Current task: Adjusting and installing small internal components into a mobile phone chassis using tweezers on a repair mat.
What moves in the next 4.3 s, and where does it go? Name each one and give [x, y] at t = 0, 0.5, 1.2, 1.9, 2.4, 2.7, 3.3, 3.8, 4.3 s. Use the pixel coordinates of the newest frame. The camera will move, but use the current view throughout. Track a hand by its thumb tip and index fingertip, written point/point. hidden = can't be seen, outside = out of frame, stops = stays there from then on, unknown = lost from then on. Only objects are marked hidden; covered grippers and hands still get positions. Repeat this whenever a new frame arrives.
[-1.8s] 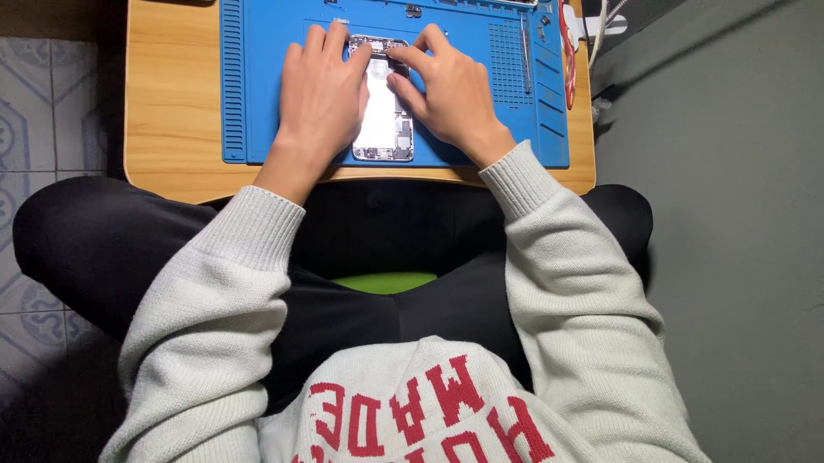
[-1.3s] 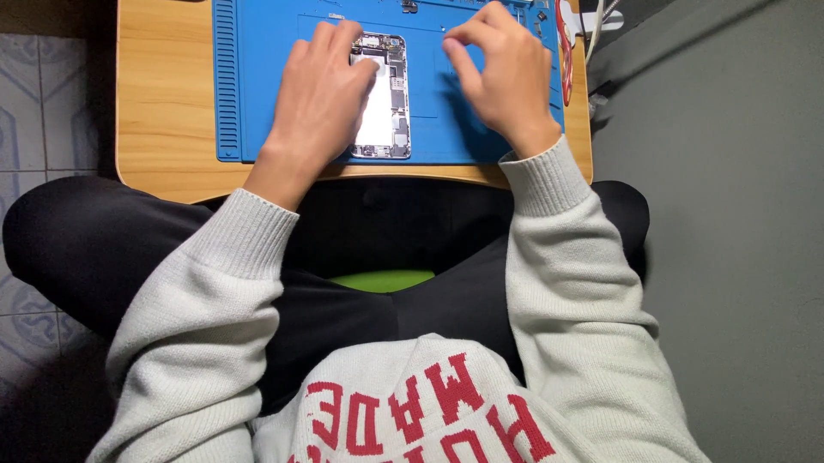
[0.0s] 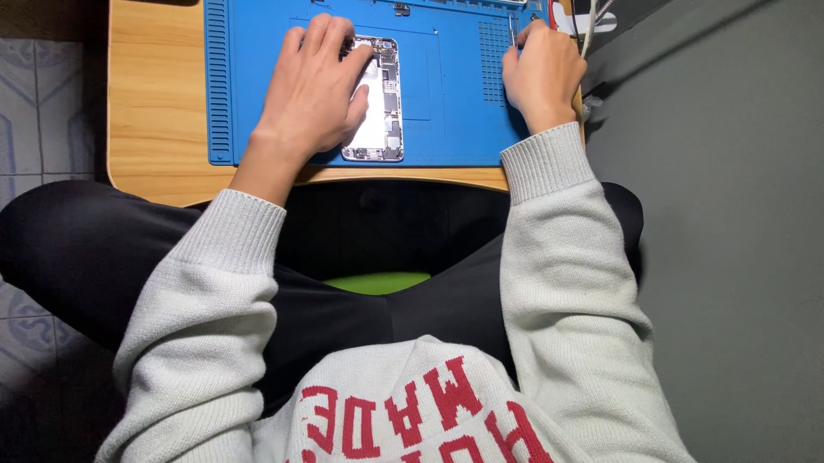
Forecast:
open phone chassis: [372, 99] [370, 100] [348, 91] [360, 96] stops
curved metal tweezers: [514, 35] [519, 28] [533, 11] [467, 80] [425, 84] [423, 84] [420, 86] [421, 85] [423, 79]
left hand: [366, 87]/[360, 54] [357, 101]/[356, 93] [352, 131]/[344, 136] [387, 141]/[372, 83] [384, 141]/[380, 97] [385, 140]/[383, 98] [386, 141]/[383, 99] [386, 143]/[383, 100] [387, 147]/[382, 101]
right hand: [517, 46]/[524, 41] [538, 18]/[549, 28] [515, 11]/[513, 5] [452, 80]/[460, 87] [409, 85]/[409, 92] [408, 86]/[409, 91] [405, 87]/[407, 90] [404, 86]/[407, 88] [404, 80]/[406, 85]

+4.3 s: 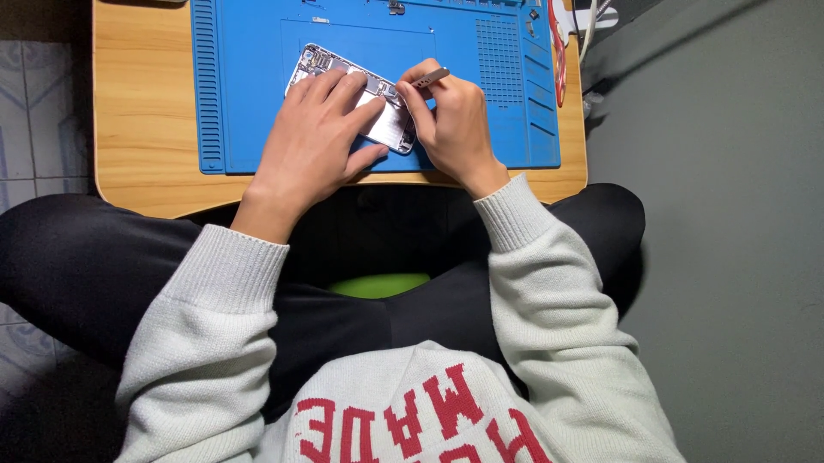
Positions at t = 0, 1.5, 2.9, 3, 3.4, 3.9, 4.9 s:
curved metal tweezers: [420, 84] [408, 87] [442, 95] [450, 93] [458, 93] [487, 80] [446, 101]
left hand: [384, 151]/[378, 104] [389, 154]/[375, 88] [366, 145]/[318, 84] [365, 147]/[329, 82] [366, 145]/[336, 77] [376, 151]/[315, 111] [389, 126]/[384, 113]
right hand: [400, 83]/[402, 88] [393, 87]/[399, 91] [427, 91]/[425, 96] [434, 90]/[429, 96] [437, 93]/[434, 99] [468, 73]/[466, 90] [424, 100]/[420, 111]

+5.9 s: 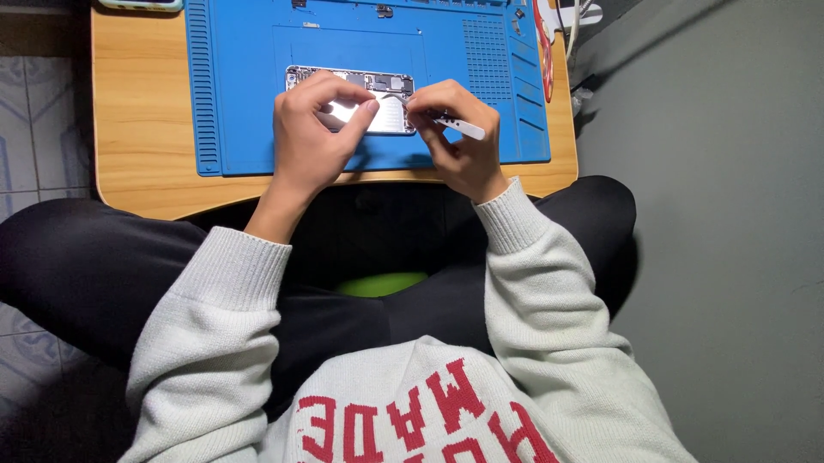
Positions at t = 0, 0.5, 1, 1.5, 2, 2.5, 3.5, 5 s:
curved metal tweezers: [435, 117] [434, 119] [434, 119] [434, 120] [428, 120] [429, 73] [415, 63] [427, 53]
left hand: [373, 101]/[374, 103] [378, 103]/[378, 105] [380, 106]/[379, 106] [377, 106]/[379, 109] [371, 102]/[375, 105] [355, 91]/[348, 77] [319, 85]/[296, 55] [328, 126]/[275, 67]
right hand: [412, 111]/[410, 110] [410, 114]/[407, 113] [411, 115]/[407, 115] [406, 120]/[409, 113] [401, 122]/[401, 111] [409, 70]/[403, 73] [399, 57]/[396, 68] [413, 49]/[402, 49]

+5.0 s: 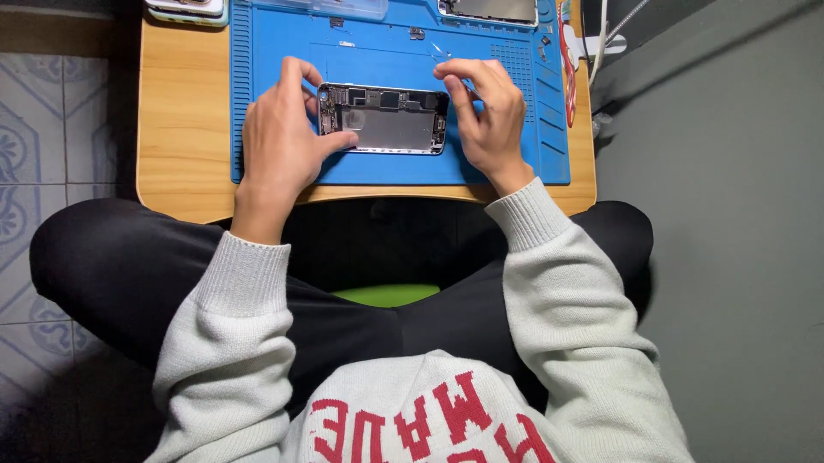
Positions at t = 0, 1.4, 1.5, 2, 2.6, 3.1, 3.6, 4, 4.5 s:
open phone chassis: [382, 120] [396, 81] [399, 71] [498, 33] [375, 119] [366, 120] [368, 116] [369, 116] [372, 108]
curved metal tweezers: [461, 80] [460, 117] [466, 115] [568, 70] [457, 116] [461, 105] [548, 71] [523, 67] [530, 66]
left hand: [358, 142]/[314, 85] [227, 70]/[203, 42] [233, 74]/[212, 44] [267, 82]/[248, 57] [339, 114]/[318, 71] [328, 118]/[309, 85] [326, 112]/[303, 84] [325, 114]/[300, 88] [339, 116]/[297, 75]
right hand: [448, 75]/[437, 74] [443, 104]/[446, 115] [452, 99]/[452, 109] [537, 47]/[561, 51] [424, 111]/[437, 108] [442, 90]/[445, 84] [530, 58]/[536, 55] [510, 49]/[507, 62] [515, 48]/[509, 67]

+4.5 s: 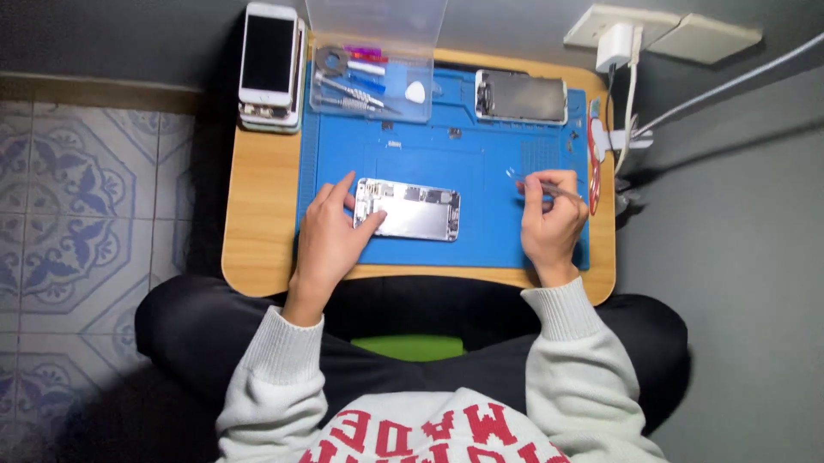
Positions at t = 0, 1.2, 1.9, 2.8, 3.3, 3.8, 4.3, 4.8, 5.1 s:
curved metal tweezers: [545, 188] [531, 182] [565, 198] [563, 197] [559, 188] [542, 188] [546, 191] [522, 193] [518, 211]
left hand: [379, 215]/[350, 177] [387, 247]/[359, 182] [365, 202]/[343, 171] [323, 131]/[310, 131] [298, 128]/[310, 127] [301, 122]/[310, 123] [312, 117]/[310, 105] [394, 176]/[393, 186] [435, 202]/[436, 208]
right hand: [532, 174]/[527, 185] [516, 172]/[516, 178] [551, 186]/[548, 192] [544, 188]/[540, 191] [543, 179]/[541, 184] [528, 180]/[525, 185] [532, 182]/[530, 184] [506, 190]/[499, 190] [497, 210]/[499, 202]

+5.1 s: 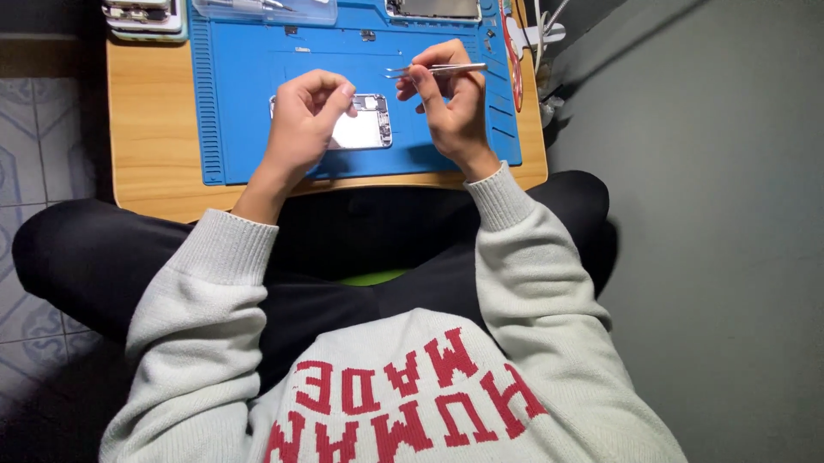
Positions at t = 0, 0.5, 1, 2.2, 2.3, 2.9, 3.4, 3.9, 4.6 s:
curved metal tweezers: [438, 69] [418, 94] [403, 113] [416, 99] [416, 99] [410, 103] [403, 103] [392, 90] [376, 95]
left hand: [352, 87]/[355, 96] [344, 84]/[348, 91] [348, 93]/[356, 99] [359, 94]/[364, 95] [360, 95]/[365, 93] [358, 92]/[362, 93] [353, 93]/[358, 97] [329, 101]/[327, 92] [333, 101]/[331, 101]
right hand: [414, 69]/[417, 65] [390, 93]/[390, 87] [377, 109]/[381, 104] [386, 97]/[389, 93] [387, 96]/[388, 94] [378, 99]/[381, 96] [375, 97]/[373, 95] [372, 85]/[370, 86] [359, 92]/[358, 92]

